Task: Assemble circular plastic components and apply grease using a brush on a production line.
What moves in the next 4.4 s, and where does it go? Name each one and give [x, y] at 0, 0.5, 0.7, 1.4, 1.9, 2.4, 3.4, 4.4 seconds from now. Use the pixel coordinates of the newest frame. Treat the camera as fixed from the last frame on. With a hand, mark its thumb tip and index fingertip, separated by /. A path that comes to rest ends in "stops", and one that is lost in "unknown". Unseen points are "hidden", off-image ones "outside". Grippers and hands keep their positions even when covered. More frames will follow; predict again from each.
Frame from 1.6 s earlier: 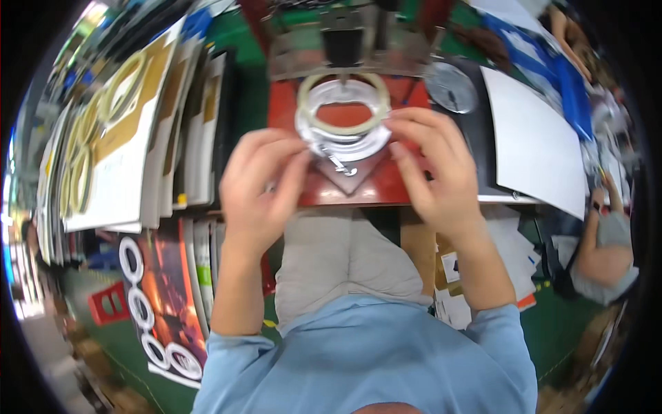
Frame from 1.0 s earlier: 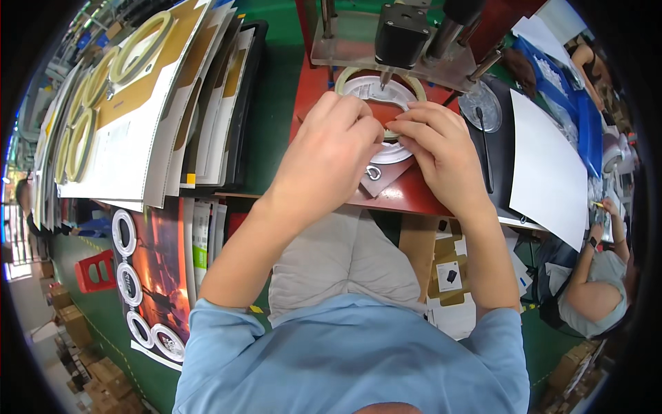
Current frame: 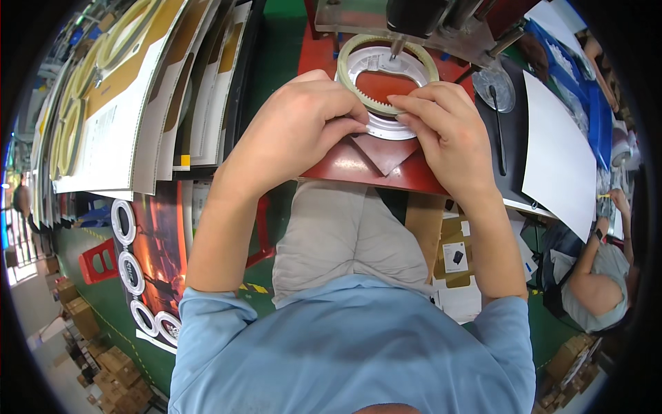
yellowish toothed ring with clasp: [387, 76] [390, 77] [393, 85] [390, 92] [389, 91] [381, 92] [361, 83] [454, 166]
white plastic ring cover: [386, 93] [386, 93] [386, 93] [386, 93] [386, 93] [386, 93] [364, 86] [458, 170]
left hand: [353, 124]/[358, 117] [348, 142]/[361, 118] [349, 146]/[359, 119] [356, 83]/[349, 70] [351, 79]/[359, 66] [351, 80]/[356, 71] [338, 69]/[315, 60] [404, 181]/[391, 152]
right hand: [406, 118]/[401, 103] [411, 123]/[405, 107] [405, 130]/[398, 114] [395, 132]/[388, 119] [400, 130]/[393, 110] [390, 79]/[405, 53] unknown

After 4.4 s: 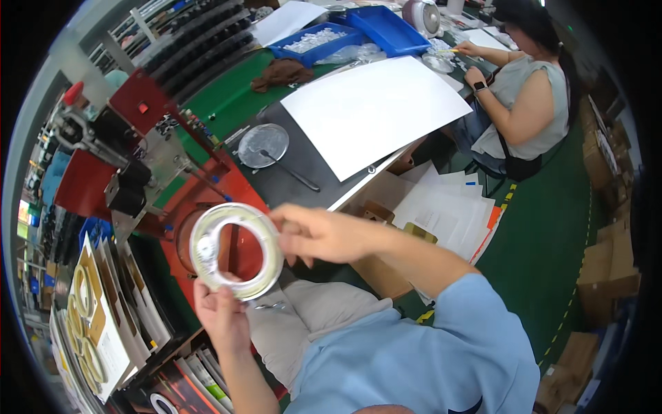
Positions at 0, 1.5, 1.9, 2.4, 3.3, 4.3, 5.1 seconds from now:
white plastic ring cover: [163, 406] [163, 406] [166, 412] [188, 356] [199, 243] stops
yellowish toothed ring with clasp: [93, 362] [93, 362] [93, 362] [93, 362] [93, 362] [172, 361] [197, 329]
left hand: [223, 285]/[216, 274] [195, 382]/[195, 382] [178, 412]/[167, 410] [194, 372]/[180, 361] [96, 345]/[88, 336] [143, 357]/[130, 356] [244, 341]/[218, 322]
right hand: [275, 236]/[269, 222] [302, 285]/[313, 297] [284, 316]/[289, 320] [258, 293]/[259, 298] [261, 289]/[228, 268] [238, 341]/[221, 324] [239, 294]/[252, 285]

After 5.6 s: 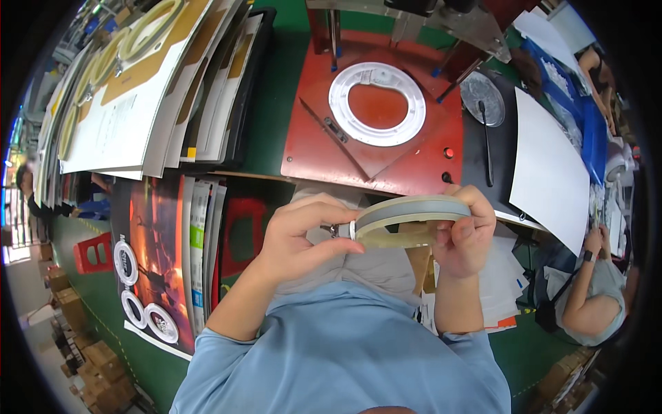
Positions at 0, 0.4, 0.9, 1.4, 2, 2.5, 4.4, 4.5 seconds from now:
black grease brush: [487, 145] [483, 131] [508, 114] [504, 104] [506, 149] [455, 199] [494, 125] [491, 126]
yellowish toothed ring with clasp: [412, 220] [395, 192] [348, 198] [341, 203] [402, 223] [428, 234] [381, 208] [379, 202]
left hand: [354, 248]/[357, 217] [341, 210]/[340, 180] [353, 194]/[353, 170] [357, 194]/[355, 169] [328, 209]/[338, 179] [341, 207]/[359, 180] [307, 200]/[315, 167] [307, 199]/[313, 166]
right hand: [463, 229]/[441, 214] [491, 142]/[492, 135] [504, 132]/[509, 135] [507, 118]/[511, 115] [522, 173]/[511, 168] [482, 222]/[483, 200] [495, 143]/[500, 135] [493, 144]/[498, 135]

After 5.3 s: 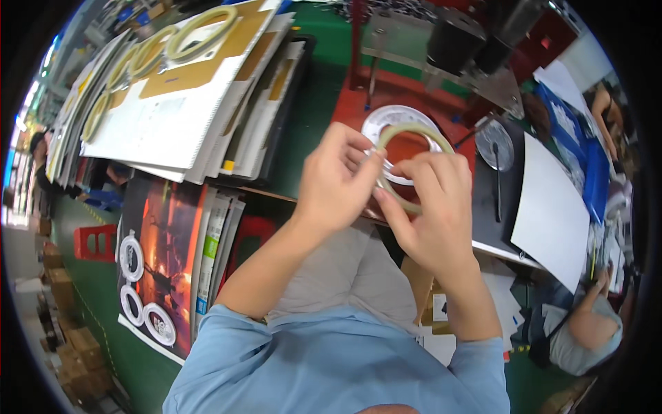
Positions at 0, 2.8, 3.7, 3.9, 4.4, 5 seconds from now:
yellowish toothed ring with clasp: [416, 169] [409, 127] [418, 127] stops
left hand: [382, 154]/[366, 150] [421, 167]/[413, 137] [361, 165]/[342, 139] [367, 160]/[346, 135] [381, 161]/[358, 133] [385, 166]/[364, 138]

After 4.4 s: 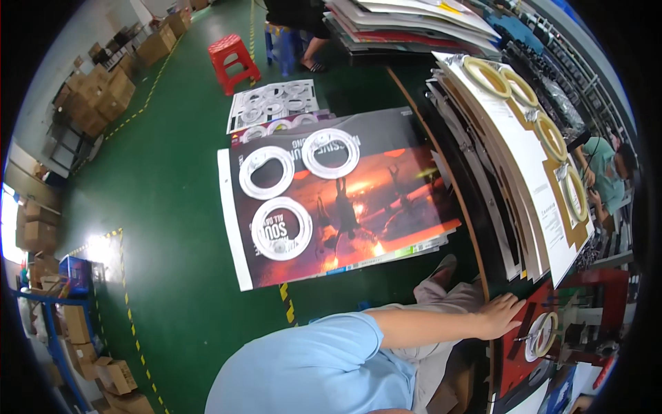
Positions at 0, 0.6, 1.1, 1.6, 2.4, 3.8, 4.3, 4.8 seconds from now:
left hand: [515, 324]/[521, 299] [513, 329]/[520, 305] [510, 324]/[520, 299] [506, 311]/[517, 289] [524, 343]/[530, 343] [516, 336]/[528, 337] [514, 334]/[529, 333] [538, 323]/[544, 317]
right hand: [446, 381]/[447, 380] [442, 360]/[444, 362] [439, 349]/[440, 352] outside [529, 355]/[538, 348] [527, 351]/[535, 346] [522, 351]/[532, 344] [522, 348]/[529, 343]

